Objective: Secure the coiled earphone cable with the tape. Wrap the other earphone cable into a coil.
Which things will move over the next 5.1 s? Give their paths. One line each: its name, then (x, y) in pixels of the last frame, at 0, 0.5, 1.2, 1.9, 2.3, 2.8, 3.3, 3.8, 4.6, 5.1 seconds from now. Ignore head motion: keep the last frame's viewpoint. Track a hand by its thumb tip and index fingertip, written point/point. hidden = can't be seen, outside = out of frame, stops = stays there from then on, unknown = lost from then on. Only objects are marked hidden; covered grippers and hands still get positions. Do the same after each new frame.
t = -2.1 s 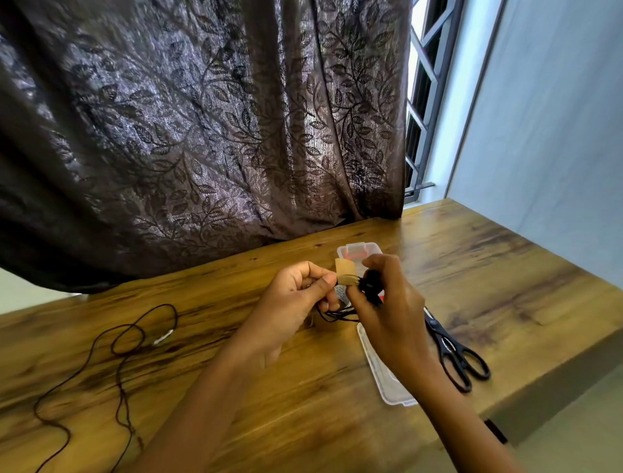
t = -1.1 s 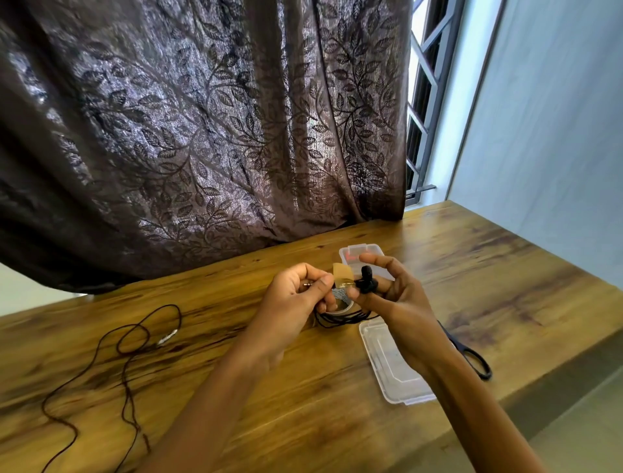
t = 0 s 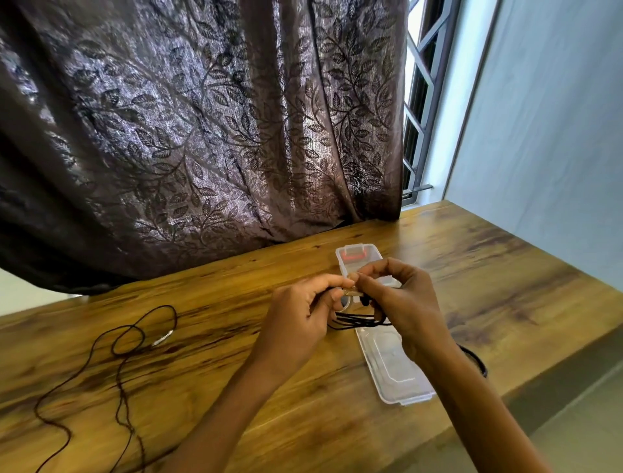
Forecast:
black earphone cable: (352, 314) (348, 310) (346, 313) (348, 313) (353, 320) (349, 323) (334, 321) (326, 366) (316, 381) (300, 381)
piece of brown tape: (352, 285) (343, 294) (344, 292) (342, 291) (345, 294) (349, 298) (336, 300) (321, 343) (313, 360) (307, 363)
left hand: (340, 286)/(362, 278) (330, 282)/(342, 286) (335, 286)/(343, 308) (337, 278)/(348, 296) (348, 287)/(361, 294) (353, 303)/(353, 284) (329, 300)/(333, 296) (313, 348)/(317, 340) (302, 361)/(293, 358) (249, 363)/(251, 362)
right hand: (348, 275)/(355, 278) (342, 305)/(334, 282) (354, 301)/(355, 296) (349, 289)/(348, 289) (346, 287)/(351, 273) (348, 289)/(362, 261) (332, 307)/(324, 299) (326, 344)/(326, 345) (324, 359)/(325, 354) (299, 352)/(304, 339)

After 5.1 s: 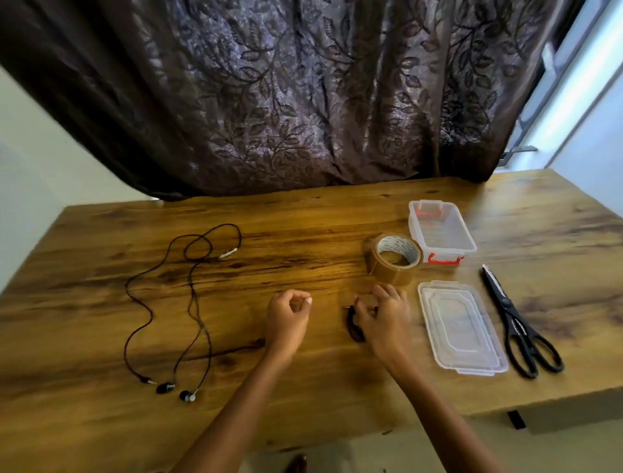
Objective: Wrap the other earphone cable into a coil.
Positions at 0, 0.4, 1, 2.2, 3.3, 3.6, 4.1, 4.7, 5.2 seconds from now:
black earphones with silver remote: (187, 293) (187, 293) (184, 301) (230, 246) (412, 194) (426, 185) (474, 166) (455, 153) (431, 158)
left hand: (307, 295)/(309, 295) (186, 303)/(191, 301) (124, 341)/(129, 335) (268, 243)/(275, 261) (426, 92)/(446, 87) (452, 98)/(474, 103) (495, 113)/(522, 159) (482, 83)/(524, 83) (462, 93)/(479, 74)
right hand: (360, 297)/(364, 286) (244, 334)/(224, 317) (207, 365)/(192, 365) (270, 248)/(272, 245) (405, 236)/(398, 214) (450, 215)/(445, 211) (501, 123)/(512, 119) (478, 196)/(454, 189) (467, 209)/(450, 190)

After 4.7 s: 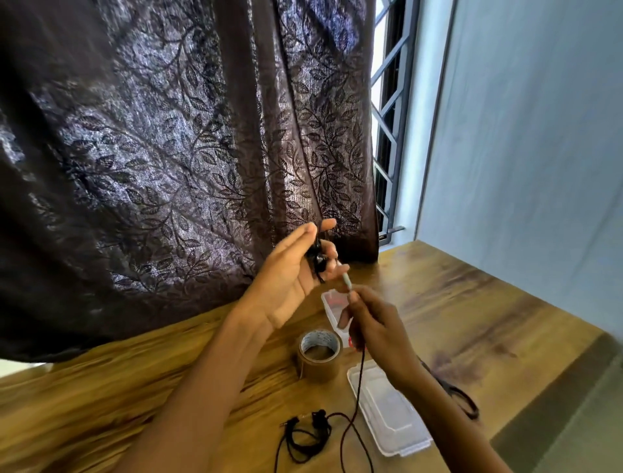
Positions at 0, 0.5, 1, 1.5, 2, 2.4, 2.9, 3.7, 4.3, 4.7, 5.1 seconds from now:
black earphones with silver remote: (326, 265) (310, 273) (339, 286) (329, 265) (310, 262) (338, 281) (333, 274) (313, 283) (336, 295) (329, 293) (331, 305)
left hand: (320, 226)/(344, 222) (311, 232)/(320, 217) (341, 247)/(363, 273) (319, 225)/(362, 228) (303, 232)/(319, 216) (337, 260)/(358, 262) (326, 245)/(360, 253) (315, 263)/(329, 250) (335, 265)/(361, 276) (314, 263)/(341, 261) (323, 276)/(349, 293)
right hand: (350, 294)/(334, 291) (342, 308)/(328, 296) (343, 251)/(356, 244) (356, 262)/(361, 292) (324, 332)/(319, 333) (345, 276)/(341, 270) (364, 255)/(353, 259) (330, 304)/(319, 304) (343, 271)/(330, 266) (347, 273)/(325, 294) (346, 278)/(339, 300)

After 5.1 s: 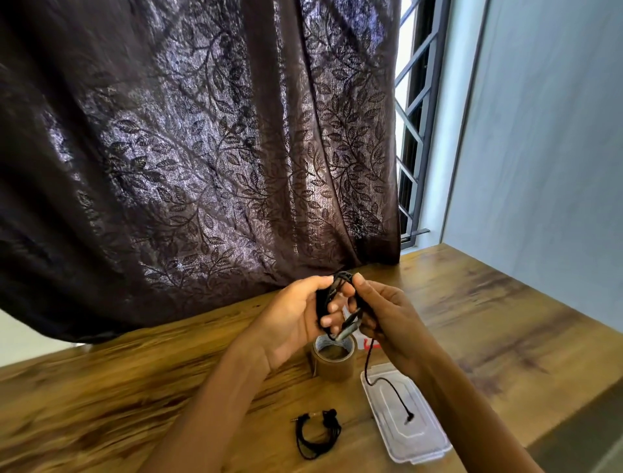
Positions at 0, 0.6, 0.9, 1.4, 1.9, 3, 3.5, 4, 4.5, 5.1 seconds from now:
black earphones with silver remote: (340, 304) (317, 275) (305, 268) (339, 284) (361, 277) (320, 287) (314, 304) (315, 319) (313, 357) (281, 412)
left hand: (333, 275)/(358, 293) (314, 245)/(332, 230) (308, 253)/(308, 225) (345, 285)/(364, 281) (365, 273)/(390, 256) (313, 268)/(328, 238) (303, 286)/(325, 263) (302, 313)/(324, 308) (312, 355)/(325, 362) (281, 414)/(286, 413)
right hand: (356, 278)/(348, 300) (340, 311)/(326, 321) (338, 325)/(326, 300) (352, 263)/(343, 262) (370, 256)/(362, 246) (335, 314)/(327, 313) (330, 324)/(328, 322) (335, 332)/(338, 335) (339, 361)/(339, 361) (305, 420)/(308, 418)

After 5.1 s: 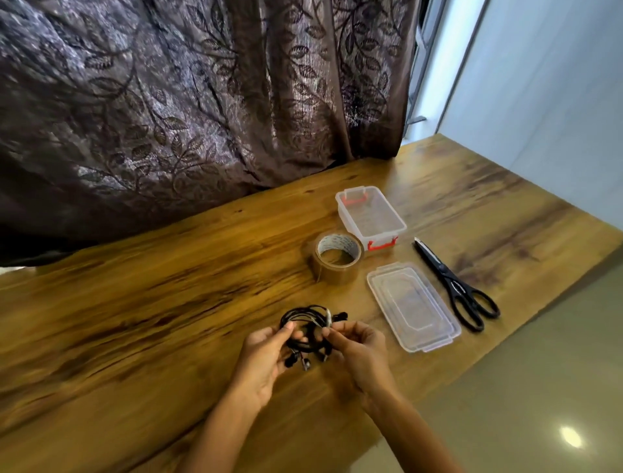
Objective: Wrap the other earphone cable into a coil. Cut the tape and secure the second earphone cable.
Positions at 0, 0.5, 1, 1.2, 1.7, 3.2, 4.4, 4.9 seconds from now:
black earphones with silver remote: (305, 332) (255, 348) (252, 345) (250, 346) (264, 350) stops
brown tape roll: (337, 257) (337, 257) (337, 257) (337, 257) (337, 257) (329, 252) (326, 272) (326, 275)
left hand: (294, 327)/(300, 326) (238, 335)/(237, 334) (241, 333)/(230, 324) (236, 333)/(225, 326) (258, 303)/(257, 298) (330, 259)/(331, 229) (334, 219)/(337, 220) (328, 213)/(331, 221)
right hand: (322, 331)/(324, 329) (270, 351)/(272, 352) (268, 342)/(269, 346) (270, 336)/(270, 343) (316, 291)/(316, 273) (347, 239)/(339, 234) (328, 219)/(325, 224) (340, 223)/(322, 207)

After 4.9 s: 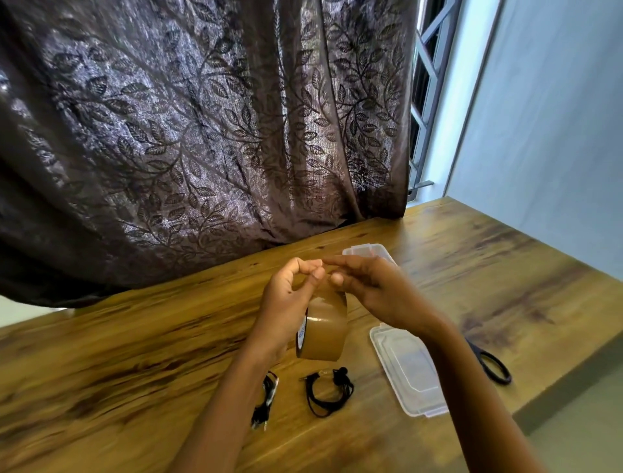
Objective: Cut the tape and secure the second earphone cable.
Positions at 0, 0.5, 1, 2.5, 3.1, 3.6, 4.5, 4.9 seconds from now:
brown tape roll: (322, 324) (322, 317) (323, 321) (279, 294) (282, 297) (284, 299) (267, 291) (273, 303)
black scissors: (487, 362) (446, 328) (457, 339) (350, 274) (351, 277) (348, 278) (369, 275) (346, 320)
piece of brown tape: hidden hidden hidden (289, 249) (291, 252) (292, 250) (260, 237) (269, 252)
left hand: (321, 265)/(325, 273) (316, 260)/(321, 265) (316, 266)/(322, 269) (282, 231)/(283, 237) (284, 235)/(287, 239) (283, 231)/(283, 242) (243, 226)/(260, 234) (253, 239)/(269, 249)
right hand: (332, 275)/(318, 260) (455, 339)/(451, 330) (469, 354)/(478, 357) (352, 315)/(361, 265) (352, 316)/(356, 271) (355, 308)/(357, 273) (363, 310)/(377, 290) (343, 336)/(347, 339)

